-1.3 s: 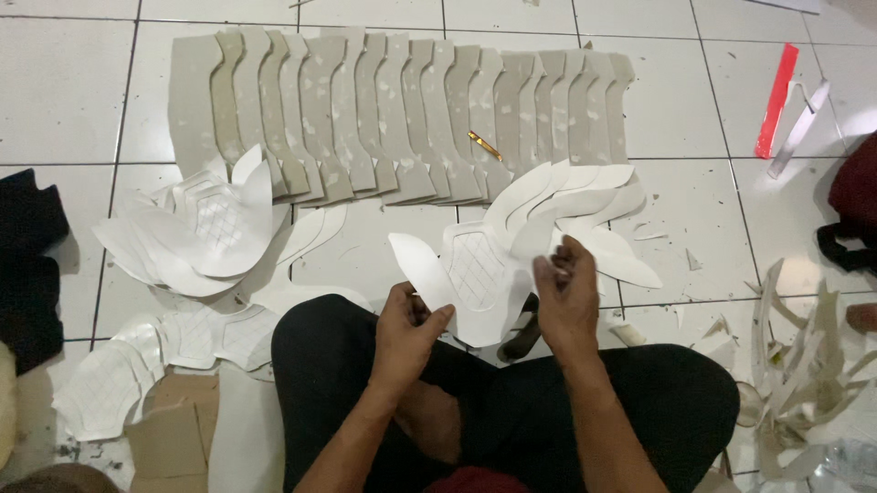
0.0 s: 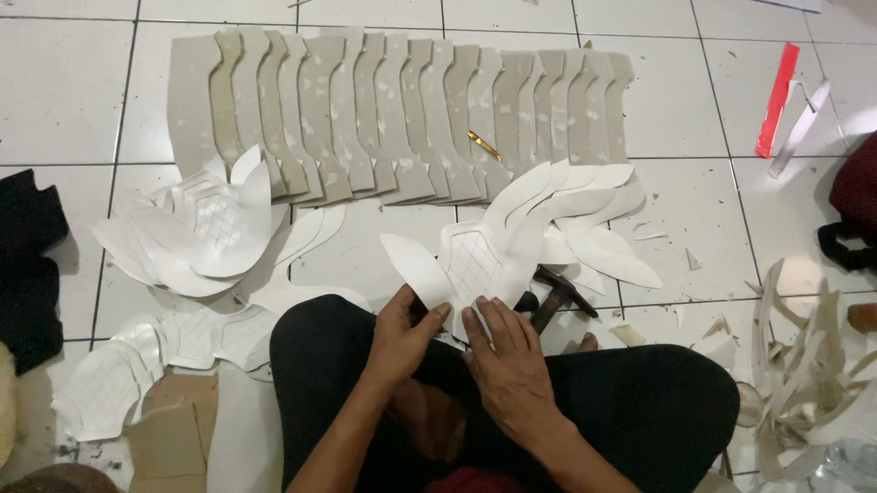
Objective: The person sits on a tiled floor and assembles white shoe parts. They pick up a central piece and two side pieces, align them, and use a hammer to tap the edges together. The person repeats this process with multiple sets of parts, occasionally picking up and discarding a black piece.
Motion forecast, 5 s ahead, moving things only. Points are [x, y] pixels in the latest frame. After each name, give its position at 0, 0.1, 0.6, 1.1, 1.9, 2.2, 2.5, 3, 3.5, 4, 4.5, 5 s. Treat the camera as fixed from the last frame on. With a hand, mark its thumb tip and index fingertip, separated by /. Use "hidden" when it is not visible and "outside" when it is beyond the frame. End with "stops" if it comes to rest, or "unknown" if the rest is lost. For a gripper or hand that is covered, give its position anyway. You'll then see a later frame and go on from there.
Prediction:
white quilted central shoe piece: [477, 271] [476, 271] [476, 271] [476, 271] [475, 271] [474, 271] [473, 271] [472, 277] [466, 283] [451, 292] [458, 293] [471, 283]
white leaf-shaped side piece: [417, 268] [416, 270] [407, 300] [412, 265] [414, 261] [407, 262] [406, 272] [408, 258] [403, 267] [386, 275] [395, 285] [406, 269]
dark hammer with wooden handle: [559, 293] [559, 293] [559, 293] [559, 293] [559, 293] [559, 293] [559, 293] [559, 293] [561, 288] [600, 272] [520, 282] [545, 289]
left hand: [446, 307]/[443, 297] [445, 303]/[440, 295] [435, 300]/[427, 297] [434, 287]/[430, 278] [437, 281]/[429, 271] [438, 275]/[425, 269] [436, 276]/[424, 269] [436, 269]/[420, 261] [444, 289]/[427, 279] [426, 297]/[415, 287] [432, 302]/[422, 290] [440, 294]/[433, 280]
right hand: [468, 351]/[465, 312] [468, 351]/[465, 312] [450, 357]/[455, 304] [449, 354]/[455, 305] [449, 355]/[453, 304] [449, 356]/[453, 303] [449, 357]/[453, 304] [511, 324]/[511, 298] [544, 314]/[552, 308] [576, 301]/[596, 292] [518, 325]/[525, 299] [531, 334]/[547, 306]

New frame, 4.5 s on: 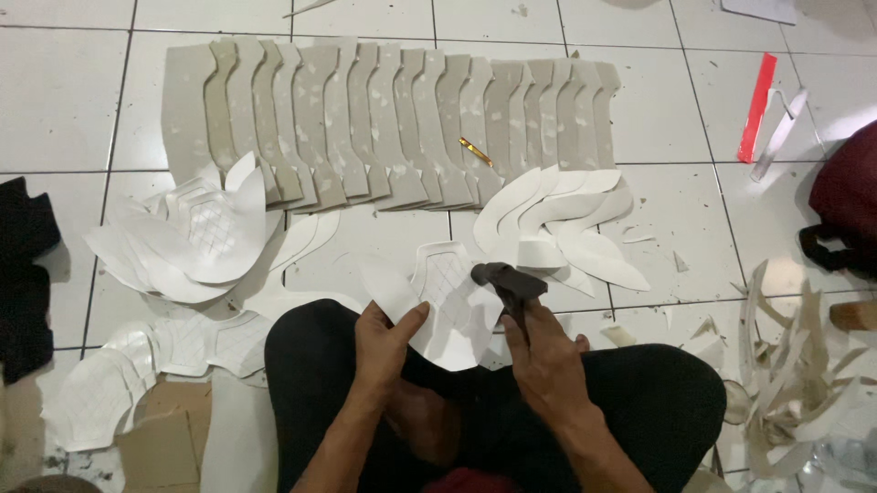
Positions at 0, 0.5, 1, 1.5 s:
white quilted central shoe piece: [451, 297] [463, 288] [477, 281] [483, 292]
white leaf-shaped side piece: [389, 290] [399, 275] [416, 261] [429, 271]
dark hammer with wooden handle: [511, 286] [535, 292] [494, 346] [485, 325]
left hand: [425, 307]/[416, 295] [433, 298]/[426, 285] [438, 294]/[436, 292] [439, 309]/[429, 277]
right hand: [509, 328]/[516, 303] [522, 336]/[538, 309] [497, 374]/[504, 335] [487, 359]/[489, 330]

